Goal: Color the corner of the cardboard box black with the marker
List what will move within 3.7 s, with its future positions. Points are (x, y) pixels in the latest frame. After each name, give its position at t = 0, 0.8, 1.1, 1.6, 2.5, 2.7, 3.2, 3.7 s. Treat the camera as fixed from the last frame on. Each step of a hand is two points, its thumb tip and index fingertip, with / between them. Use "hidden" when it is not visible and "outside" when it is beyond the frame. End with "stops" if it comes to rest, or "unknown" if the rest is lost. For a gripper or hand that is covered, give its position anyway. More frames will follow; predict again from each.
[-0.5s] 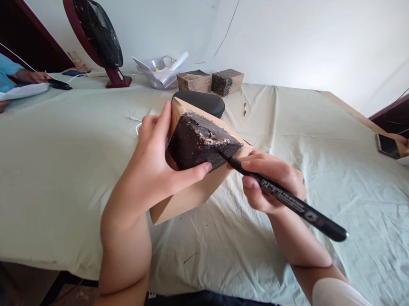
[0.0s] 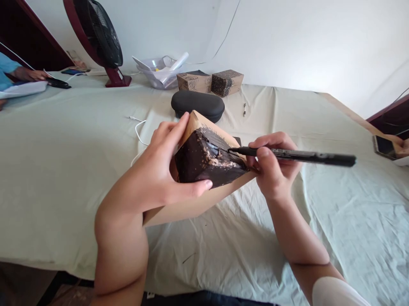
cardboard box with blackened corner: (199, 168) (188, 126) (185, 123) (191, 127) (205, 138) stops
black marker: (294, 156) (266, 143) (220, 159) (264, 136) (261, 171) (255, 174) (262, 180) (267, 147)
black marker cap: hidden (217, 156) (215, 154) (251, 124) (201, 143) (212, 151) (221, 160) (250, 122)
left hand: (206, 180)/(195, 114) (182, 136)/(142, 82) (182, 132)/(144, 85) unknown
right hand: (258, 145)/(253, 151) (250, 130)/(244, 132) (218, 157)/(217, 154) (251, 132)/(258, 125) (249, 168)/(234, 152) (236, 170)/(231, 158) (246, 168)/(233, 165) (256, 134)/(257, 132)

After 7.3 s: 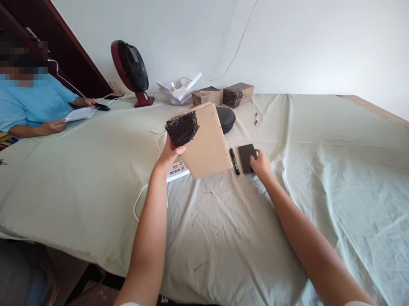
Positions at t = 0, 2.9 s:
cardboard box with blackened corner: (202, 141) (212, 146)
left hand: (185, 148)/(181, 127) (176, 147)/(169, 113)
right hand: (252, 156)/(256, 150) (251, 159)/(261, 112)

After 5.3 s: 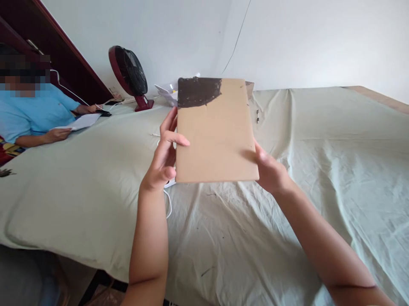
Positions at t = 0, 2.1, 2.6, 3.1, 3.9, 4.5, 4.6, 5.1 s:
cardboard box with blackened corner: (215, 130) (219, 165) (219, 164) (208, 170) (217, 168) (220, 166) (221, 166) (224, 168)
black marker: hidden hidden hidden (258, 180) (300, 189) (270, 204) (266, 203) (282, 181)
left hand: (174, 181)/(191, 146) (204, 185)/(207, 142) (211, 184)/(205, 136) (217, 181)/(203, 130) (230, 191)/(221, 134) (235, 191)/(228, 137) (236, 190)/(226, 137) (236, 196)/(227, 138)

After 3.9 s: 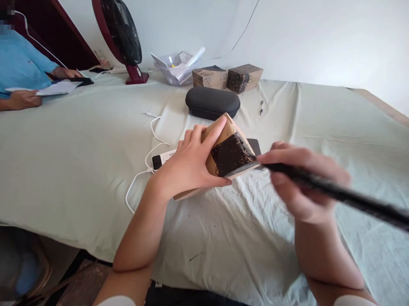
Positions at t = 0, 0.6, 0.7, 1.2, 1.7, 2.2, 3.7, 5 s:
cardboard box with blackened corner: (219, 156) (223, 154) (223, 154) (227, 157) (222, 157) (225, 160) (221, 154) (219, 143)
black marker: (332, 190) (281, 202) (276, 201) (300, 179) (339, 153) (327, 157) (348, 195) (335, 139)
left hand: (230, 183)/(228, 118) (236, 183)/(236, 123) (236, 182)/(234, 122) (235, 189)/(236, 123) (226, 190)/(228, 119) (221, 193)/(230, 121) (205, 180)/(194, 111) (202, 180)/(200, 113)
right hand: (265, 172)/(259, 166) (233, 185)/(229, 188) (232, 184)/(229, 185) (243, 163)/(240, 162) (265, 149)/(266, 149) (262, 149)/(264, 143) (260, 173)/(263, 171) (269, 145)/(267, 150)

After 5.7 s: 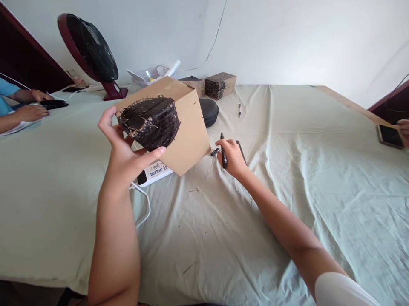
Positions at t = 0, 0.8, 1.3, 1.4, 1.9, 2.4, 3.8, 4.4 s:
cardboard box with blackened corner: (169, 123) (196, 142) (197, 148) (197, 148) (197, 148) (197, 148) (186, 152) (187, 139)
black marker: (224, 153) (256, 137) (239, 172) (237, 178) (268, 175) (261, 172) (221, 164) hidden
black marker cap: (215, 152) (241, 127) (208, 164) (209, 169) (191, 155) (208, 167) hidden hidden
left hand: (168, 151)/(121, 109) (188, 162)/(168, 122) (200, 180)/(199, 146) (197, 170)/(202, 165) (185, 158)/(182, 150) (204, 169)/(203, 162) (164, 144)/(161, 145) (158, 157)/(141, 126)
right hand: (220, 153)/(215, 147) (243, 131)/(251, 127) (210, 172)/(221, 169) (208, 179)/(217, 176) (261, 165)/(236, 143) (231, 158)/(222, 165) (217, 158)/(210, 142) (219, 171)/(222, 120)

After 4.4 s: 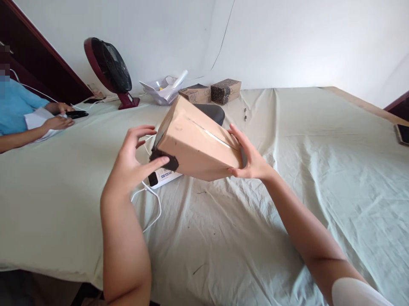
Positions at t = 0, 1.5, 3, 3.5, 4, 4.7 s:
cardboard box with blackened corner: (197, 143) (197, 153) (211, 176) (210, 176) (206, 170) (205, 162)
left hand: (169, 160)/(156, 132) (171, 193)/(144, 120) (175, 144)/(177, 136) (172, 141)/(178, 137) (173, 150)/(183, 135) (177, 163)/(184, 137)
right hand: (226, 172)/(228, 124) (231, 189)/(215, 156) unknown

